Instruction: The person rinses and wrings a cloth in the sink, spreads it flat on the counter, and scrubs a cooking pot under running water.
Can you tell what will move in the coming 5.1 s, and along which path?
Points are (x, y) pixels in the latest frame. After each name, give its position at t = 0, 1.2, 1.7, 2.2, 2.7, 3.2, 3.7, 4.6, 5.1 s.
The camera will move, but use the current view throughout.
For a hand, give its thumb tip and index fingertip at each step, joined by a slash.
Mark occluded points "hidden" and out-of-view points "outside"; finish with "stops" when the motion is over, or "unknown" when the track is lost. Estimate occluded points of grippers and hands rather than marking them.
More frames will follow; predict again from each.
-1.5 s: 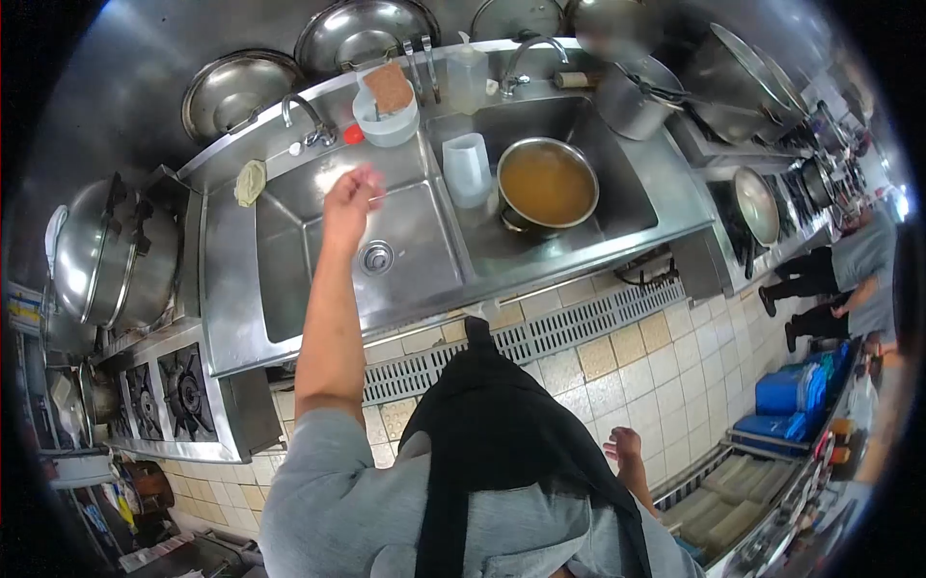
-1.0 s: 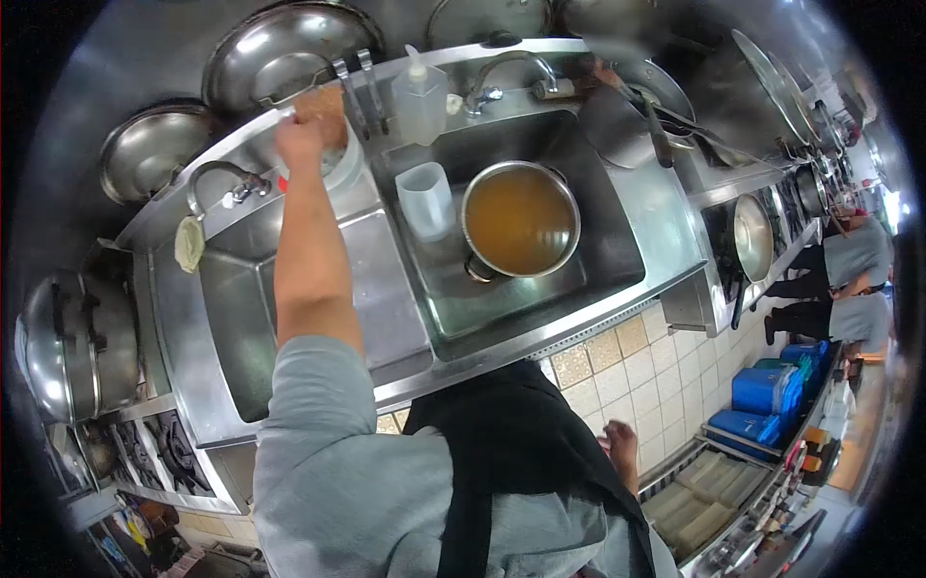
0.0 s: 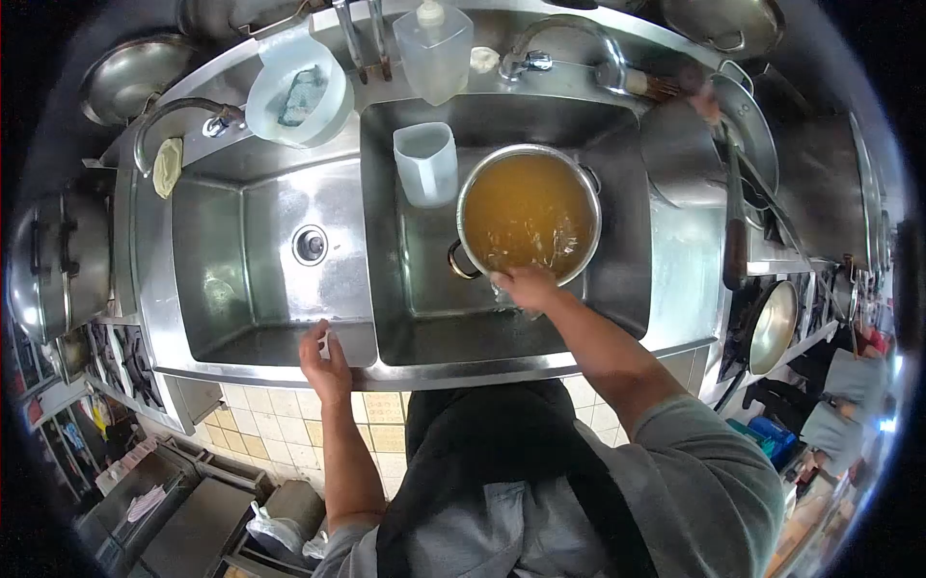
brown scouring pad: hidden (540, 208) hidden hidden hidden hidden (528, 222) (422, 285) (422, 285)
steel two-handled cooking pot: (528, 215) (517, 221) (524, 228) (533, 216) (533, 218) (545, 212) (529, 215) (535, 216) (524, 236)
left hand: (331, 335)/(325, 321) (340, 346)/(340, 339) stops
right hand: (498, 271)/(500, 261) (565, 228)/(561, 213) (490, 192)/(487, 191) (508, 182)/(505, 178) (566, 207)/(567, 202) (530, 260)/(536, 256) (537, 207)/(520, 203) (506, 281)/(510, 264) (490, 301)/(488, 293)

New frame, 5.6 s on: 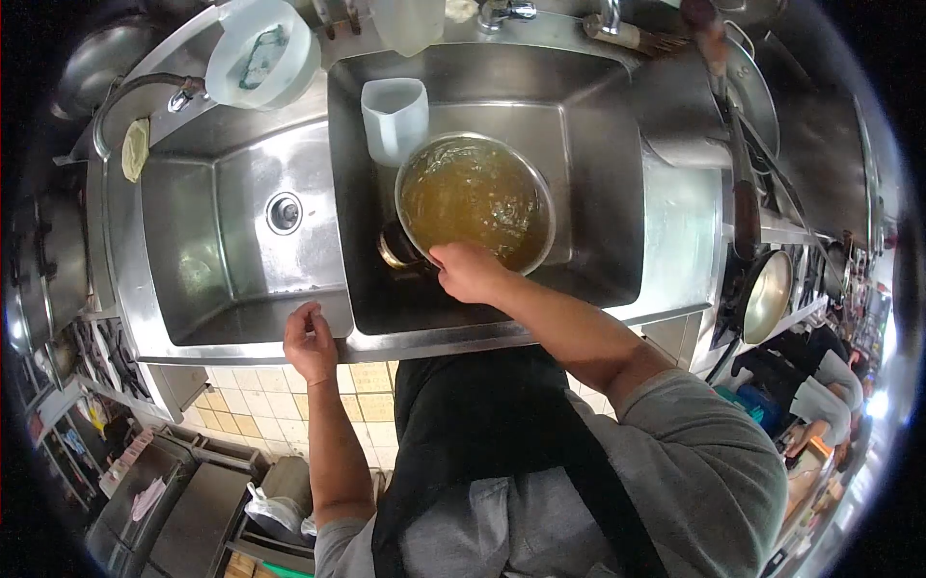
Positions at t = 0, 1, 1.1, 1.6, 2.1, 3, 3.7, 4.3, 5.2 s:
steel two-handled cooking pot: (475, 207) (488, 201) (481, 199) (504, 190) (482, 188) (506, 190) (466, 212) (462, 237) (462, 237)
round metal drain strainer: hidden hidden hidden hidden hidden (540, 174) (553, 206) (522, 229) (253, 492)
left hand: (313, 312)/(314, 305) (442, 199)/(419, 188) (435, 203)/(414, 190) (422, 227)/(408, 197) (432, 265)/(403, 225) (434, 196)/(425, 171) (394, 227)/(390, 221) (317, 403)/(313, 387) (396, 575)/(396, 577)
right hand: (445, 272)/(444, 268) (497, 250)/(486, 238) (493, 252)/(481, 239) (524, 190)/(527, 186) (488, 168)/(492, 166) (556, 174)/(549, 155) (567, 199)/(564, 192) (551, 232)/(548, 209) (248, 494)/(247, 487)

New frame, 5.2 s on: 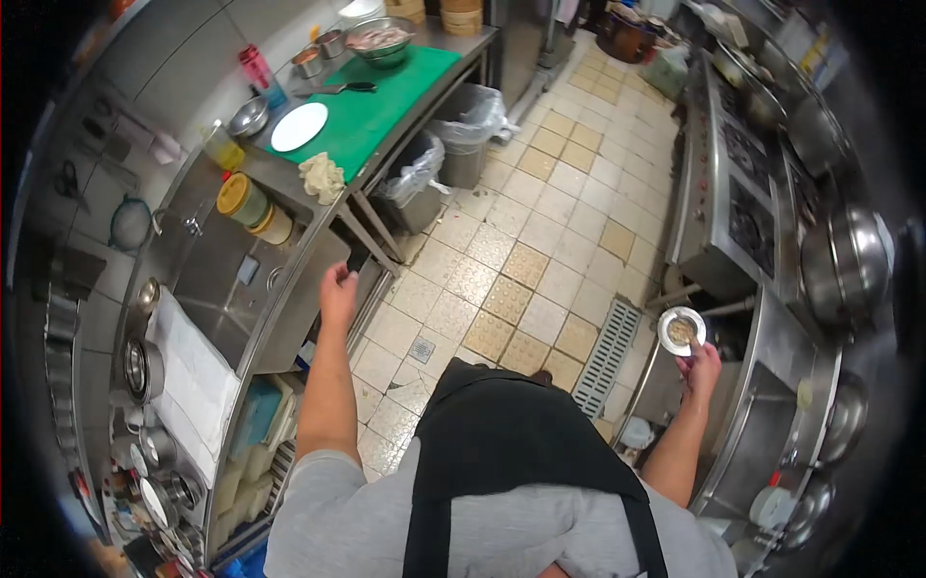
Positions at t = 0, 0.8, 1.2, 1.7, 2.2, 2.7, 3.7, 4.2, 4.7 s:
round metal drain strainer: (681, 331) (537, 135) (525, 142) (510, 151) (657, 335) (670, 560) (636, 550) (626, 547) (639, 549)
left hand: (355, 275)/(344, 265) (338, 163)/(319, 156) (337, 160)/(319, 156) (338, 163)/(321, 157) (366, 171)/(342, 160) (632, 368)/(643, 344) (664, 522)/(672, 510) stops
right hand: (695, 341)/(695, 341) (544, 130)/(548, 132) (471, 106)/(472, 110) (522, 150)/(522, 153) (672, 348)/(668, 337) outside/(683, 559) (656, 554)/(644, 553) (634, 542)/(625, 542) (640, 549)/(632, 549)

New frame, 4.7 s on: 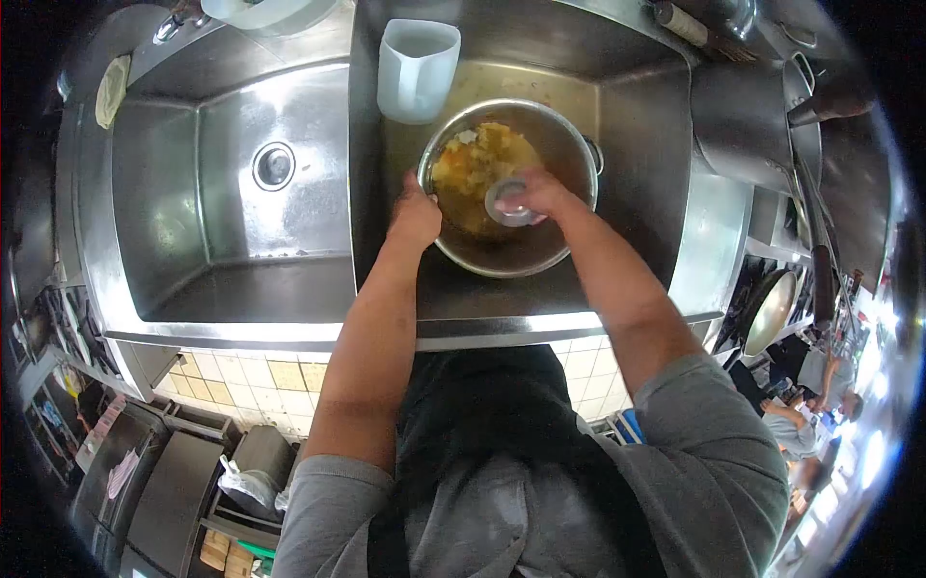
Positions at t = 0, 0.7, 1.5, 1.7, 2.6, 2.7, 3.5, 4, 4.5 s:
round metal drain strainer: (511, 201) (478, 204) (492, 154) (473, 200) (468, 159) (470, 199) (503, 170) (520, 162) (516, 178)
right hand: (505, 221)/(517, 202) (480, 207)/(490, 180) (481, 155)/(504, 142) (474, 199)/(491, 179) (469, 166)/(484, 161) (473, 195)/(484, 176) (504, 175)/(514, 160) (515, 172)/(520, 158) (524, 188)/(520, 164)

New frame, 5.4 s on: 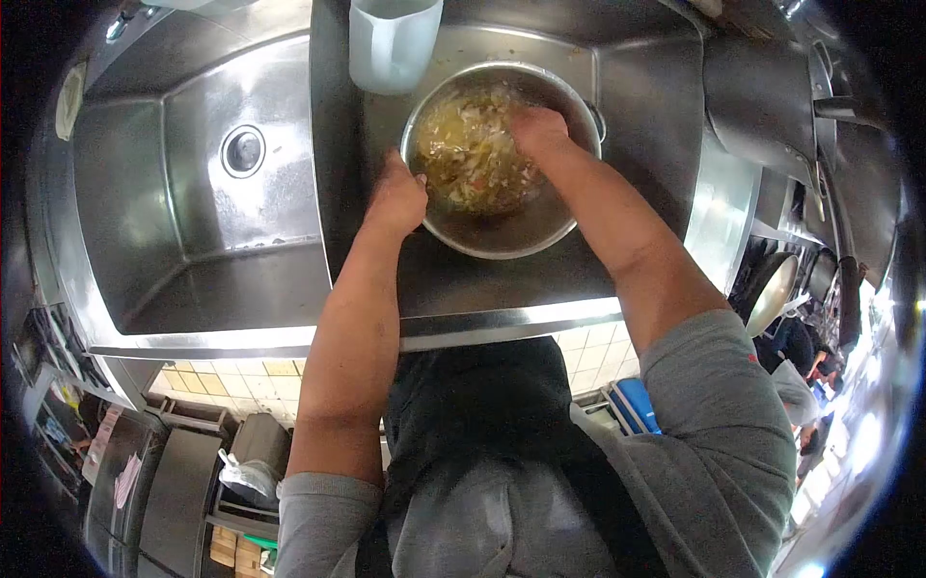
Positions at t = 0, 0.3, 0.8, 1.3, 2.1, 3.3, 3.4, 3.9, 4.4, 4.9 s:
round metal drain strainer: (490, 171) (485, 177) (498, 166) (458, 151) (465, 164) (474, 177) (460, 160) (462, 168) (473, 192) (517, 150)
right hand: (522, 138)/(521, 127) (496, 180)/(494, 162) (512, 159)/(499, 147) (484, 160)/(475, 138) (467, 160)/(486, 139) (490, 172)/(487, 158) (478, 160)/(478, 147) (474, 168)/(468, 146) (494, 187)/(477, 169) (515, 151)/(537, 134)

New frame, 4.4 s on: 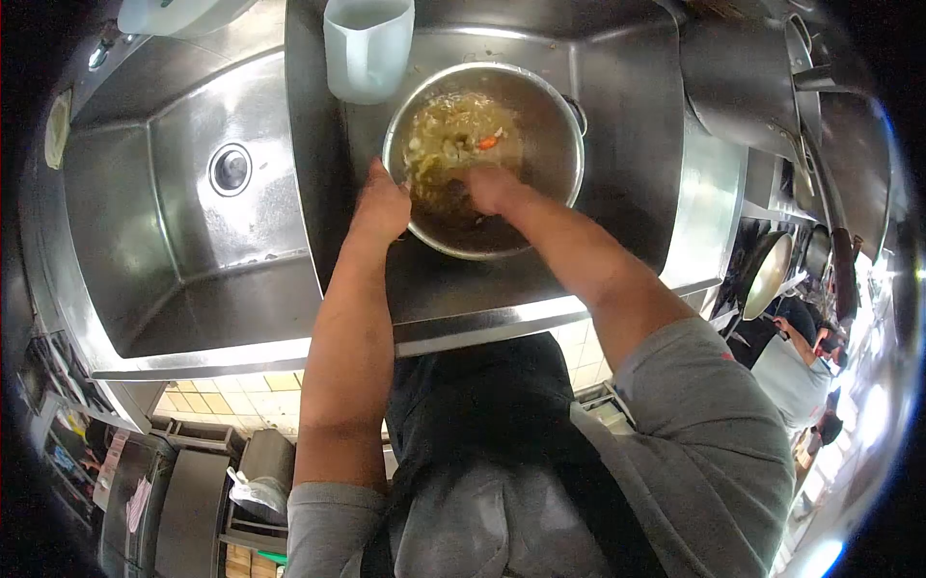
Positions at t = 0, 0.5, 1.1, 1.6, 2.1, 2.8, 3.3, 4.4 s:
steel two-handled cooking pot: (482, 160) (482, 159) (484, 161) (489, 163) (512, 180) (539, 178) (557, 177) (552, 146)
round metal drain strainer: (459, 195) (500, 150) (478, 116) (618, 128) (551, 142) (505, 131) (470, 124) hidden
left hand: (402, 183)/(377, 164) (404, 184)/(376, 161) (403, 183)/(377, 164) (418, 193)/(381, 190) (445, 199)/(414, 182) (457, 231)/(436, 191) (483, 265)/(440, 201) (499, 154)/(480, 136)
right hand: (479, 189)/(462, 172) (498, 150)/(519, 133) (488, 139)/(484, 113) (616, 143)/(626, 137) (555, 150)/(555, 137) (502, 163)/(502, 163) (466, 157)/(457, 139) (503, 179)/(506, 175)

